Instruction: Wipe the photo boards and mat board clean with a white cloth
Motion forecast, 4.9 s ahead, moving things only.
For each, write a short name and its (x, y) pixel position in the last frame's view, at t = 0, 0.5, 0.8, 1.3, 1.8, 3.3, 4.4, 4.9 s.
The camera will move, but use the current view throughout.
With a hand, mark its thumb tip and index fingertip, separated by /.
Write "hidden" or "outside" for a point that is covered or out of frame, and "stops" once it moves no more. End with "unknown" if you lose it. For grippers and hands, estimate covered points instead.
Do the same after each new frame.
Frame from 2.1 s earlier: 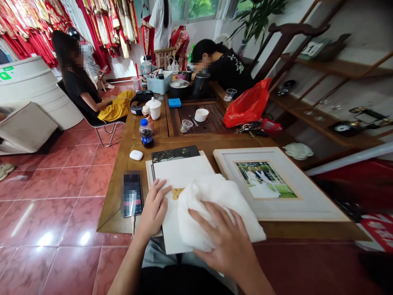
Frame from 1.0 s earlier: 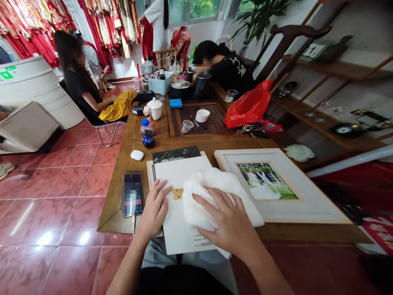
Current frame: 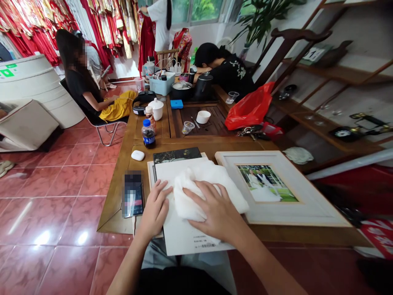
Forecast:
white cloth: (208, 190) (216, 190) (201, 184) (210, 178) (182, 170) (216, 188) (206, 213) (228, 214)
right hand: (188, 216)/(183, 191) (195, 204)/(191, 182) (185, 207)/(178, 184) (189, 187)/(187, 169) (164, 187)/(160, 169) (199, 209)/(196, 187) (183, 248)/(180, 218) (208, 240)/(204, 214)

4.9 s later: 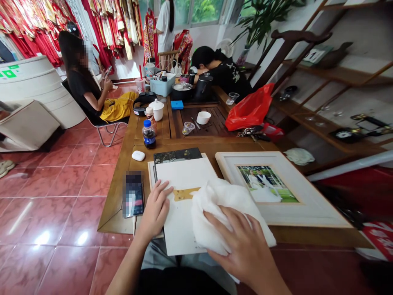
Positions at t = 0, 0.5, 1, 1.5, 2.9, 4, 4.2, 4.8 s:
white cloth: (228, 215) (201, 223) (229, 219) (215, 213) (216, 191) (200, 179) (205, 177) (185, 170)
right hand: (208, 240)/(204, 214) (175, 260)/(173, 229) (204, 238)/(202, 214) (185, 240)/(184, 213) (193, 208)/(191, 186) (179, 197)/(177, 177) (185, 192)/(183, 173) (169, 187)/(165, 171)

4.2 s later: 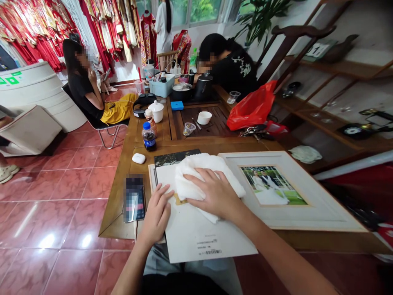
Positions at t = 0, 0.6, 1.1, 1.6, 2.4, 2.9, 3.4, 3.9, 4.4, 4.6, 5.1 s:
white cloth: (208, 179) (186, 172) (212, 173) (203, 186) (216, 195) (212, 176) (219, 194) (240, 239) (246, 176) (249, 156) (228, 159)
left hand: (168, 204)/(175, 193) (168, 203)/(175, 191) (168, 204)/(175, 193) (168, 204)/(175, 195) (168, 204)/(175, 193) (168, 204)/(175, 193) (168, 203)/(175, 193) (168, 204)/(175, 192) (173, 235)/(189, 222) stops
right hand: (187, 195)/(184, 176) (170, 191)/(166, 173) (194, 184)/(191, 168) (190, 220)/(181, 195) (194, 223)/(191, 197) (192, 187)/(191, 170) (208, 223)/(203, 199) (239, 288)/(222, 247) unknown

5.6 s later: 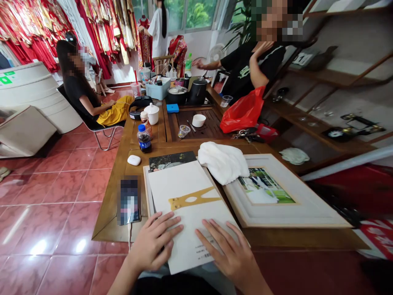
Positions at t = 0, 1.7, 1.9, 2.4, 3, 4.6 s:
white cloth: (223, 161) (223, 161) (223, 161) (219, 156) (221, 140) (203, 203)
white wedding photo board with gold stand on its back: (193, 210) hidden hidden (307, 190) (291, 190) (289, 197)
left hand: (168, 241)/(184, 227) (182, 213)/(190, 206) (204, 191)/(210, 182) (229, 169)/(230, 156) (215, 144)/(213, 135) (180, 209)/(180, 190)

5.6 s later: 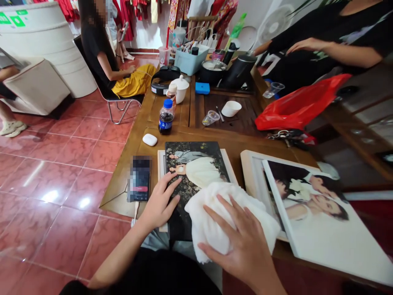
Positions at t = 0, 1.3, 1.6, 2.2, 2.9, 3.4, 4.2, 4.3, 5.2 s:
white cloth: (228, 220) (228, 224) (233, 222) (219, 222) (239, 217) (228, 218) (240, 212) (240, 211) (231, 211)
right hand: (203, 235)/(204, 208) (199, 232)/(197, 215) (203, 227)/(201, 211) (189, 231)/(187, 215) (211, 216)/(212, 202) (202, 222)/(200, 207) (211, 211)/(210, 197) (213, 209)/(213, 195) (200, 211)/(198, 195)

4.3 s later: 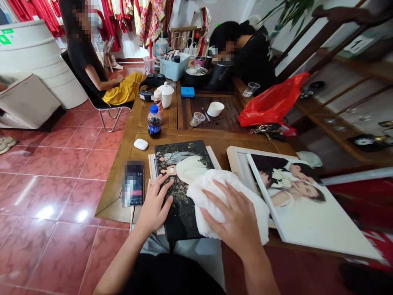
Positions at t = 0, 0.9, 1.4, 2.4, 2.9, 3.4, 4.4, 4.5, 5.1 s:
white cloth: (227, 204) (218, 205) (226, 201) (216, 211) (229, 212) (211, 224) (225, 215) (223, 207) (204, 155)
right hand: (205, 206)/(204, 192) (193, 209)/(190, 194) (202, 202)/(202, 188) (190, 221)/(187, 204) (207, 219)/(203, 204) (189, 238)/(183, 220) (203, 223)/(198, 206) (200, 212)/(196, 195) (184, 158)/(184, 145)

